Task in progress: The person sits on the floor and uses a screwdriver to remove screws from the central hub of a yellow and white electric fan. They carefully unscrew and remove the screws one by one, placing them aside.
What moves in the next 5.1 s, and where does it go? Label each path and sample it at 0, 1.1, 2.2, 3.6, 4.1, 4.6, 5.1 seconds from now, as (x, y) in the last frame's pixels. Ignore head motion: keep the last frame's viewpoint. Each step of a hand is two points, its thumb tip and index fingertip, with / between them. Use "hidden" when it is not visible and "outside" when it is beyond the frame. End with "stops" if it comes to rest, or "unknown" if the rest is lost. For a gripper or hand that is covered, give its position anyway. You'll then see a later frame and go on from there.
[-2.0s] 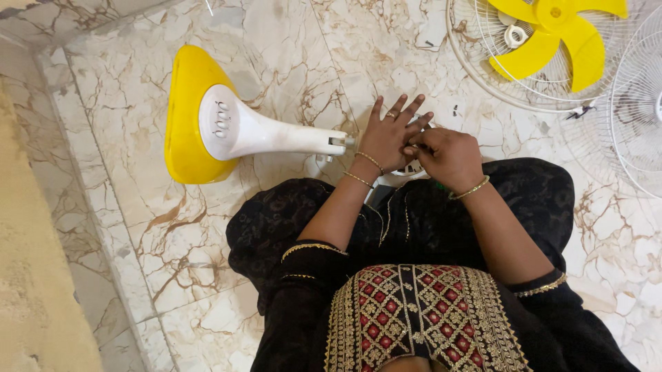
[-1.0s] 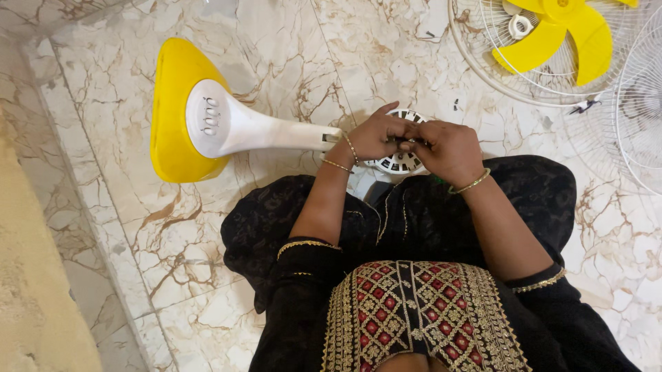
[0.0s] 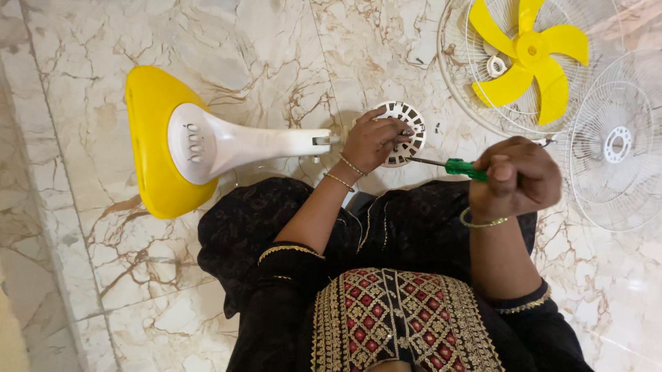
green-handled screwdriver: (455, 166) (418, 143) (423, 156) (427, 152) (419, 154) (423, 158) (460, 170)
right hand: (507, 167)/(505, 164) (434, 157)/(434, 145) (435, 168)/(431, 151) (439, 158)/(441, 145) (428, 161)/(427, 150) (434, 170)/(429, 154) (443, 170)/(453, 148)

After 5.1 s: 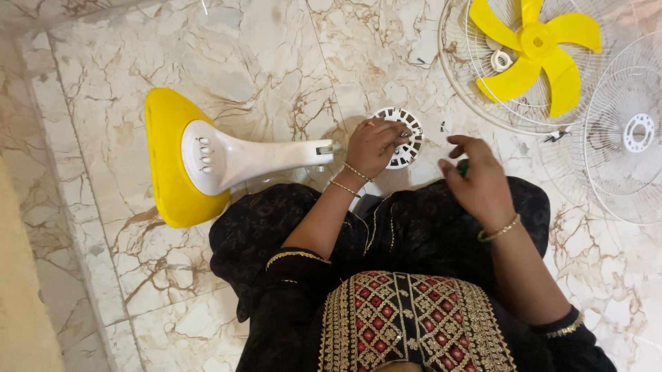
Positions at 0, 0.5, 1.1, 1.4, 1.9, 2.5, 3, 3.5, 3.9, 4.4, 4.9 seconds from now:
green-handled screwdriver: (462, 166) (409, 167) (468, 146) (447, 153) (435, 150) (435, 151) (436, 151) (435, 145) (419, 156) (429, 152) (427, 153)
right hand: (444, 167)/(454, 144) (387, 178)/(416, 125) (454, 142)/(463, 125) (467, 151)/(486, 148) (450, 147)/(466, 144) (451, 146)/(467, 144) (453, 147)/(469, 144) (424, 142)/(445, 130) (443, 179)/(422, 170) (439, 156)/(437, 142) (414, 196)/(398, 182)

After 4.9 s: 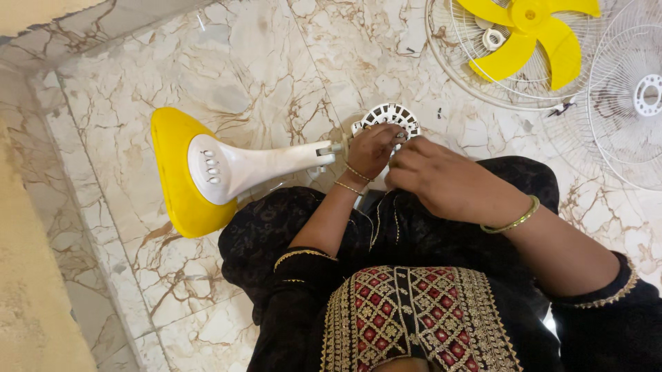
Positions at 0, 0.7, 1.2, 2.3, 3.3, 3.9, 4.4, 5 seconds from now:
yellow and white fan body with motor head: (258, 164) (258, 163) (258, 163) (275, 161) stops
green-handled screwdriver: (419, 144) (418, 146) (415, 149) (431, 152) (438, 172) (433, 173) (420, 178) (421, 171)
left hand: (395, 139)/(400, 133) (397, 140)/(402, 132) (397, 141)/(405, 133) (409, 168)/(416, 156) (404, 174)/(414, 164) (405, 176)/(414, 166) stops
right hand: (410, 189)/(391, 177) (425, 161)/(420, 139) (446, 169)/(424, 161) (428, 157)/(435, 126) (452, 175)/(462, 160) (446, 174)/(455, 159) (443, 193)/(428, 173) (423, 181)/(423, 162)

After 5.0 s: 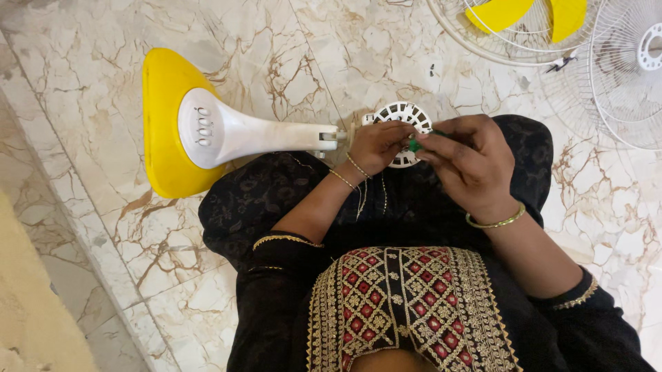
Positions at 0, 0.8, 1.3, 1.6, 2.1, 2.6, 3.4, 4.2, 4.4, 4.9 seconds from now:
green-handled screwdriver: (416, 144) (443, 147) (414, 155) (423, 155) (441, 160) (436, 158) (441, 166) (428, 161) (425, 165) (453, 166)
right hand: (418, 155)/(418, 134) (425, 147)/(459, 139) (420, 189)/(422, 175) (414, 167)/(436, 149) (451, 174)/(459, 157) (445, 172)/(455, 160) (454, 180)/(458, 166) (443, 179)/(436, 157) (422, 179)/(446, 173) (466, 186)/(486, 164)

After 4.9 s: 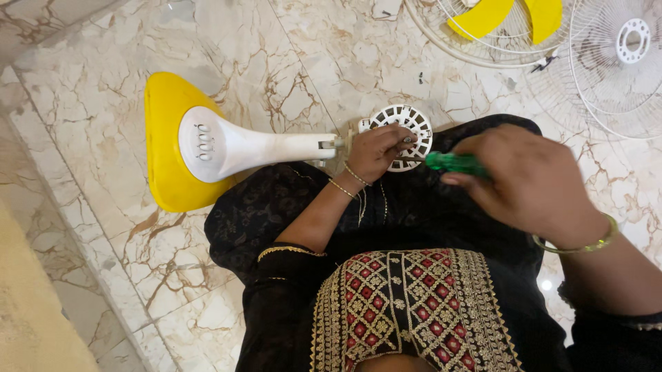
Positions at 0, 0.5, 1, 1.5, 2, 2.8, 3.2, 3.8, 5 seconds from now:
yellow and white fan body with motor head: (254, 147) (244, 141) (272, 93) (259, 94) (222, 108) (245, 113) (251, 127) (240, 144) (247, 137)
green-handled screwdriver: (443, 162) (503, 129) (440, 116) (442, 94) (409, 61) (407, 71) (416, 112) (384, 150) (400, 182)
left hand: (404, 145)/(412, 136) (371, 113)/(376, 99) (332, 46)/(332, 32) (325, 56)/(327, 44) (264, 69)/outside (300, 95)/(279, 35) (324, 94)/(323, 36) (366, 119)/(371, 108) (385, 143)/(387, 129)
right hand: (457, 181)/(474, 158) (476, 124)/(486, 105) (441, 49)/(435, 49) (460, 1)/(442, 26) outside outside (423, 29)/(413, 38) (416, 87)/(388, 105) (405, 139)/(409, 133)

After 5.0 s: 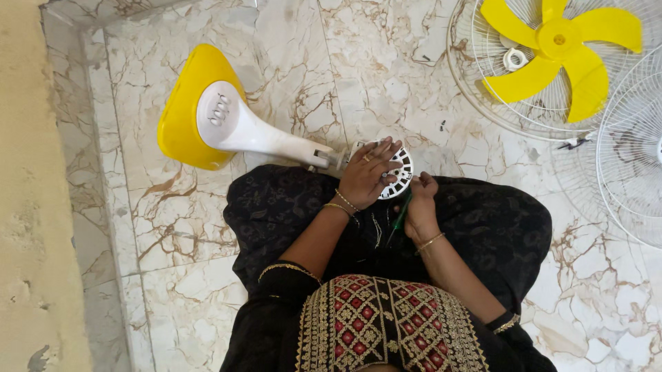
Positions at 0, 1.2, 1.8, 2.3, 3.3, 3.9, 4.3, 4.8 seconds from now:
yellow and white fan body with motor head: (266, 137) (277, 124) (282, 121) (281, 125) (267, 129) (266, 123) (260, 112) (256, 112)
green-handled screwdriver: (400, 218) hidden (454, 185) (456, 189) (413, 138) (410, 143) (409, 147) (406, 151)
left hand: (394, 178)/(400, 165) (381, 195)/(384, 158) (388, 183)/(395, 175) (394, 185)/(391, 175) (380, 179)/(365, 176) (391, 169)/(385, 186) (379, 168)/(374, 186) (374, 165)/(369, 180)
right hand: (415, 178)/(421, 173) (389, 189)/(388, 178) (404, 159)/(408, 153) (407, 167)/(414, 159) (399, 146)/(399, 132) (393, 156)/(396, 131) (387, 157)/(392, 133) (385, 155)/(394, 130)

